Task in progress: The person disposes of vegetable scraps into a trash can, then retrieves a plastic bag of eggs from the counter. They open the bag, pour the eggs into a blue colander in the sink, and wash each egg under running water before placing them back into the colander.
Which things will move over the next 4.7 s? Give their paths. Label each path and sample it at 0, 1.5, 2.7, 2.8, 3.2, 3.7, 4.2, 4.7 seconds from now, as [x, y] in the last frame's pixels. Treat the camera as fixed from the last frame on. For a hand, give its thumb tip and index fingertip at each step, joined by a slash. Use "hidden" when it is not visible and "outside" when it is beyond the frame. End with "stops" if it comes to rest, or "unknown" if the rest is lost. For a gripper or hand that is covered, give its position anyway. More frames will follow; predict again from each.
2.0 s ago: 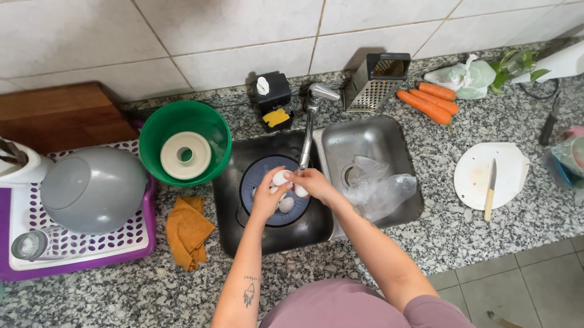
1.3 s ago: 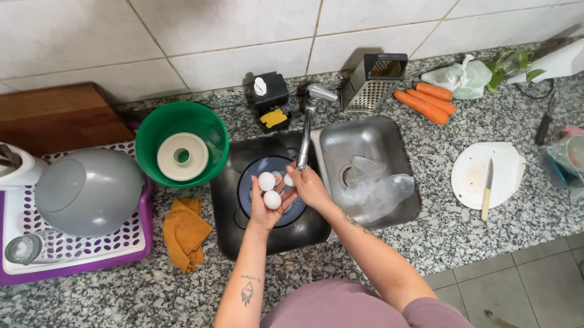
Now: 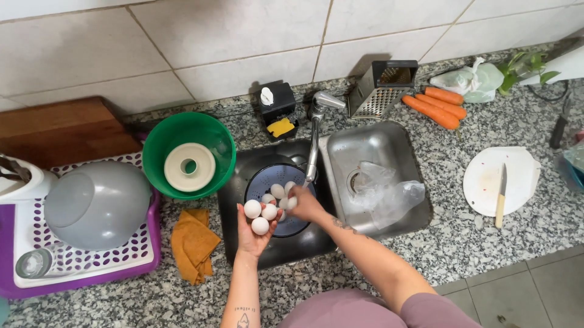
white egg: [253, 209] [260, 197] [237, 212] [238, 212] [233, 222] [222, 239] [215, 249] [223, 245]
white egg: [260, 226] [273, 211] [251, 226] [252, 226] [246, 237] [230, 259] [229, 266] [235, 262]
white egg: [269, 211] [276, 197] [256, 209] [257, 209] [252, 220] [241, 244] [235, 249] [242, 245]
white egg: [292, 202] [293, 197] [270, 219] [271, 219] [266, 230] [252, 260] [251, 261] [257, 257]
white egg: hidden hidden hidden [288, 193] [299, 187] [297, 187] [302, 186] [292, 192]
left hand: [238, 203]/[264, 207] [246, 202]/[268, 191] [221, 216]/[247, 206] [223, 215]/[248, 205] [217, 226]/[243, 215] [207, 235]/[233, 234] [199, 250]/[225, 240] [207, 245]/[232, 236]
right hand: [287, 211]/[290, 198] [285, 200]/[289, 183] [286, 200]/[287, 186] [288, 198]/[288, 185] [297, 183]/[295, 180] [301, 175]/[295, 178] [305, 171]/[297, 179] [291, 195]/[290, 185]

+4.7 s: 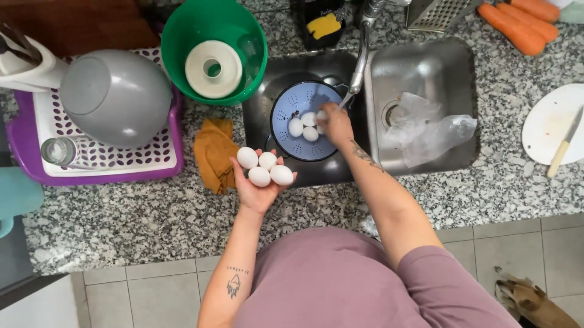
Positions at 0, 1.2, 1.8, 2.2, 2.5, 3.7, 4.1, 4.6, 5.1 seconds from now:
right hand: [320, 121]/[320, 108] [326, 112]/[328, 98] [333, 102]/[324, 108] [330, 106]/[325, 105] stops

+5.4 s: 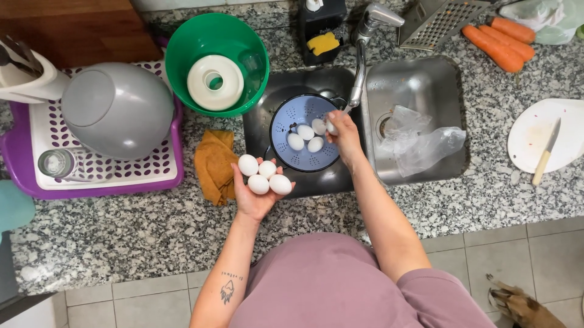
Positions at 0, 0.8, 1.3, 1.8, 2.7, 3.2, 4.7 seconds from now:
white egg: [331, 126] [332, 129] [320, 142] hidden hidden hidden hidden
white egg: hidden hidden hidden [308, 145] [337, 124] [326, 111] [330, 123]
right hand: [330, 114]/[329, 116] [336, 114]/[329, 120] [323, 148]/[323, 131] [309, 142]/[307, 136] [341, 106]/[329, 114] [320, 109]/[320, 104] [332, 119]/[325, 115]

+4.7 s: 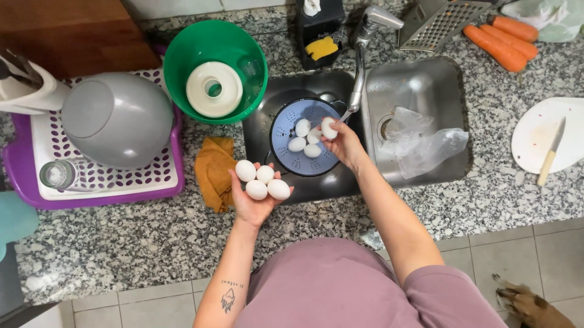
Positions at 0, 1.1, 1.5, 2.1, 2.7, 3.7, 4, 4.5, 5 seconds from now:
white egg: [329, 128] [339, 131] [325, 147] hidden hidden hidden hidden hidden hidden
white egg: [303, 128] [303, 128] [303, 128] [297, 127] [340, 127] [334, 131] [333, 129] [322, 130] hidden
right hand: [330, 125]/[324, 120] [342, 119]/[331, 123] [328, 149]/[323, 140] [300, 137]/[291, 123] [331, 133]/[335, 116] [339, 110]/[328, 120] [325, 127]/[324, 120] [317, 132]/[317, 118] [316, 136]/[304, 130]

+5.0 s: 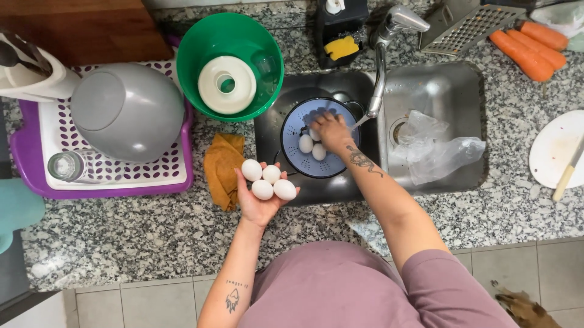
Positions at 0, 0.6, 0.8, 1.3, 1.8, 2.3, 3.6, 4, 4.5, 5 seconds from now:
white egg: hidden [338, 124] [350, 141] [345, 134] [346, 131] [338, 128] [347, 130] [347, 132] [333, 128] [334, 131]
right hand: [326, 135]/[314, 128] [332, 126]/[332, 114] [349, 125]/[344, 130] [339, 128]/[339, 124] [339, 125]/[340, 121] [344, 116]/[334, 116] [341, 122]/[342, 119] [352, 111]/[342, 122] [333, 135]/[331, 121] [316, 152]/[308, 150]

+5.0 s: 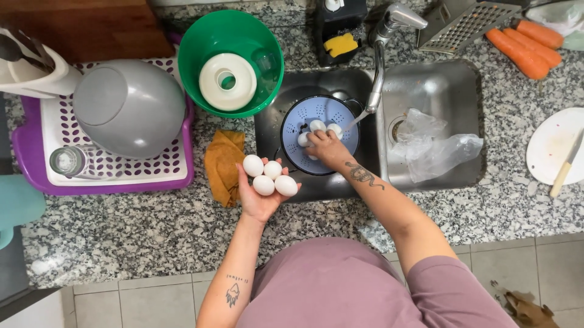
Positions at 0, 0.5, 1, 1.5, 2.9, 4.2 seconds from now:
white egg: [253, 165] [255, 165] [255, 166] [255, 166] [254, 165] [309, 130]
white egg: [264, 185] [265, 185] [265, 186] [265, 185] [263, 185] [309, 151]
white egg: [273, 169] [274, 169] [275, 170] [275, 170] [273, 170] [318, 141]
white egg: [286, 186] [287, 185] [288, 185] [288, 185] [286, 186] [326, 157]
white egg: [314, 151] [340, 122] [350, 124] [346, 124] [329, 124] hidden
left hand: [236, 161]/[264, 159] [238, 160]/[266, 160] [239, 161]/[266, 160] [239, 160]/[266, 159] [236, 161]/[264, 160] [298, 121]/[319, 133]
right hand: [317, 151]/[309, 149] [329, 130]/[338, 107] [349, 117]/[345, 110] [346, 116]/[342, 112] [329, 129]/[329, 111] [317, 166]/[328, 145]

